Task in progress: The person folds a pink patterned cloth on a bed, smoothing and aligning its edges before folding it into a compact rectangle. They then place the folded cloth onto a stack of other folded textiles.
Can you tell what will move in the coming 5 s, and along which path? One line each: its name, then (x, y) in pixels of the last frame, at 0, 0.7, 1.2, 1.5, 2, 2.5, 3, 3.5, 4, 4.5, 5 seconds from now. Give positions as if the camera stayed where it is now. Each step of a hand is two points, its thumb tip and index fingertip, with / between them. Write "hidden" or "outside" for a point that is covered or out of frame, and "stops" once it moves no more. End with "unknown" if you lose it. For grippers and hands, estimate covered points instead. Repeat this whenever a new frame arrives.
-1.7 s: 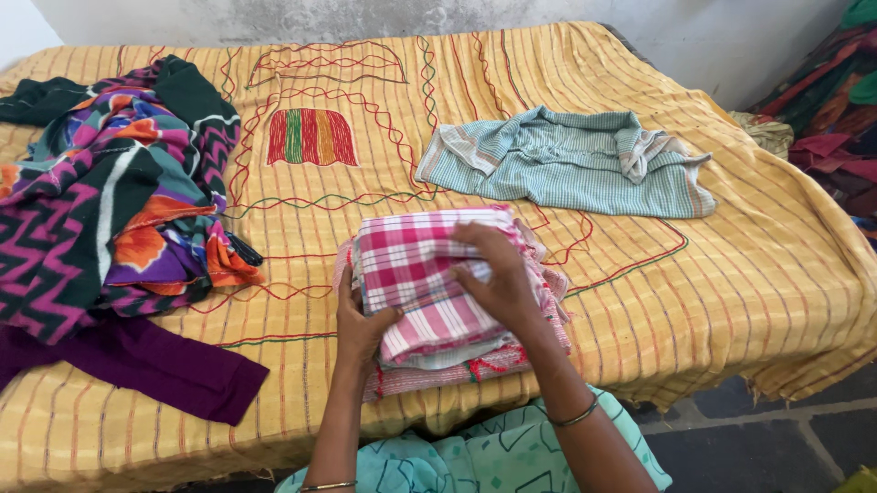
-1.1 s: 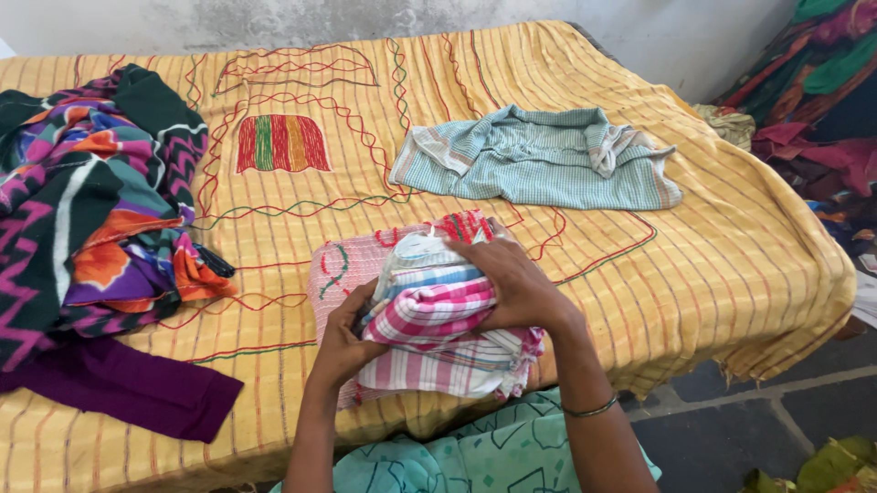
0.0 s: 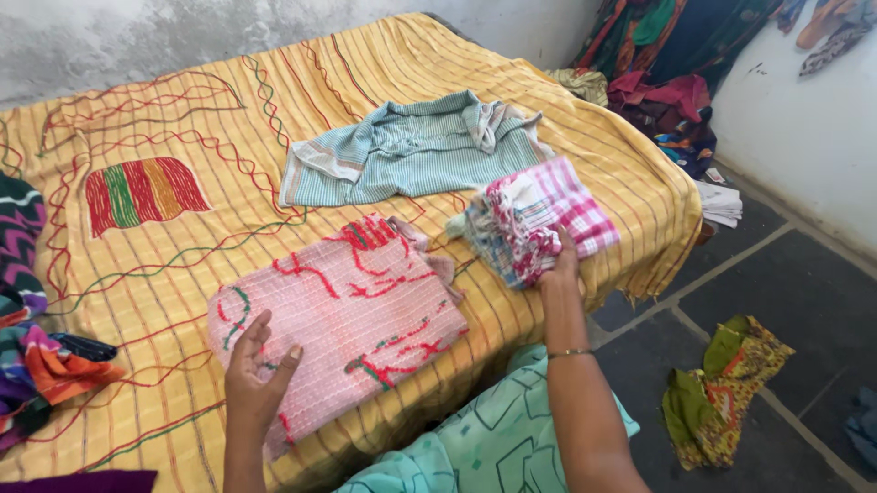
folded pink cloth with red and green embroidery: (345, 322) (345, 322) (336, 316) (333, 317) (329, 311) (305, 297) (308, 290) (309, 283) (284, 281) (282, 286) (276, 294)
light blue striped towel: (415, 152) (415, 152) (415, 152) (415, 152) (415, 152) (415, 152) (415, 152) (429, 144) (218, 154) (55, 343) (55, 343)
left hand: (298, 349)/(267, 316) (247, 369)/(220, 349) (277, 354)/(241, 339) (280, 352)/(232, 334) (267, 343)/(240, 337) (244, 331)/(206, 318) (234, 325)/(200, 325) (235, 320)/(205, 324) (230, 312)/(202, 317) (248, 326)/(205, 329) (247, 341)/(239, 330)
right hand: (557, 219)/(544, 213) (545, 227)/(601, 239) (402, 277)/(429, 249) (392, 278)/(413, 244) (382, 266)/(397, 241) (360, 242)/(368, 207) (396, 207)/(405, 196) (432, 173)/(437, 174) (160, 188)/(151, 178) (303, 256)/(311, 225) (367, 282)/(388, 272)

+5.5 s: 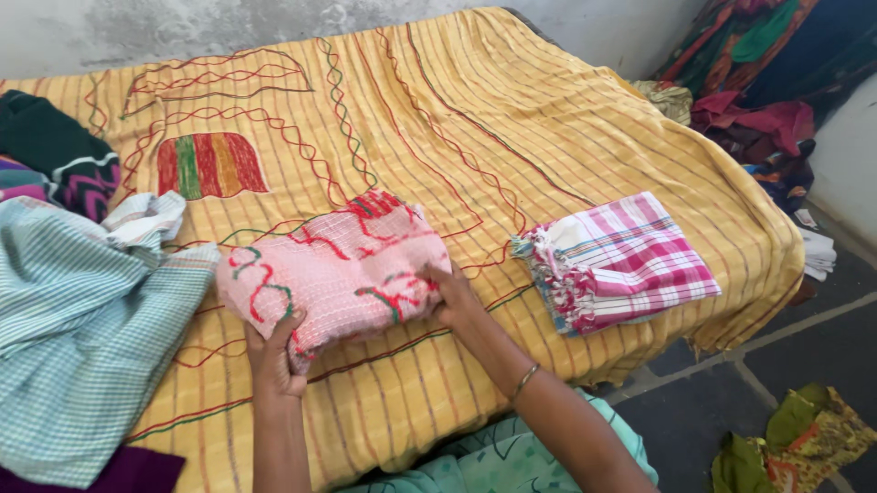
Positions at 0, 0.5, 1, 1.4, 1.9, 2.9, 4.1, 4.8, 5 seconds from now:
folded pink cloth with red and green embroidery: (336, 277) (484, 111) (507, 180) (514, 194) (501, 198) stops
light blue striped towel: (82, 329) (82, 329) (82, 329) (82, 329) (82, 329) (256, 312) (283, 324) (312, 319) (318, 325)
left hand: (300, 314)/(267, 289) (437, 162)/(412, 145) (467, 245)/(450, 234) (398, 314)/(368, 286) (217, 361)/(164, 343) (303, 382)/(295, 384) (311, 317)/(305, 318) (174, 365)/(172, 362) (197, 354)/(204, 354)
right hand: (420, 269)/(425, 254) (551, 116)/(567, 96) (556, 197)/(586, 168) (432, 241)/(434, 219) (326, 327)/(329, 293) (338, 314)/(336, 313) (351, 312)/(349, 308) (505, 255)/(499, 249) (482, 250)/(482, 244)

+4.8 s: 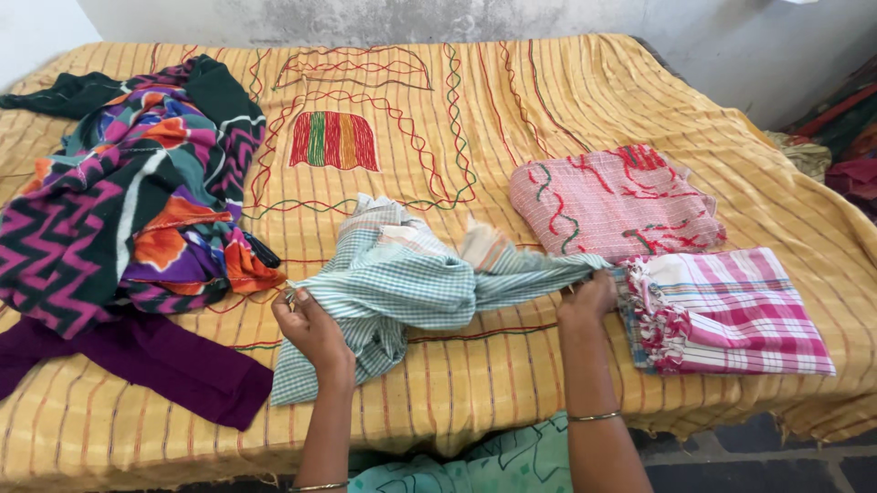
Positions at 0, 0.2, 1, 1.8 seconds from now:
left hand: (302, 290)/(299, 286) (321, 284)/(326, 286) (422, 318)/(415, 315) (439, 331)/(423, 290)
right hand: (604, 264)/(598, 258) (583, 254)/(583, 249) (471, 292)/(479, 265) (441, 312)/(445, 308)

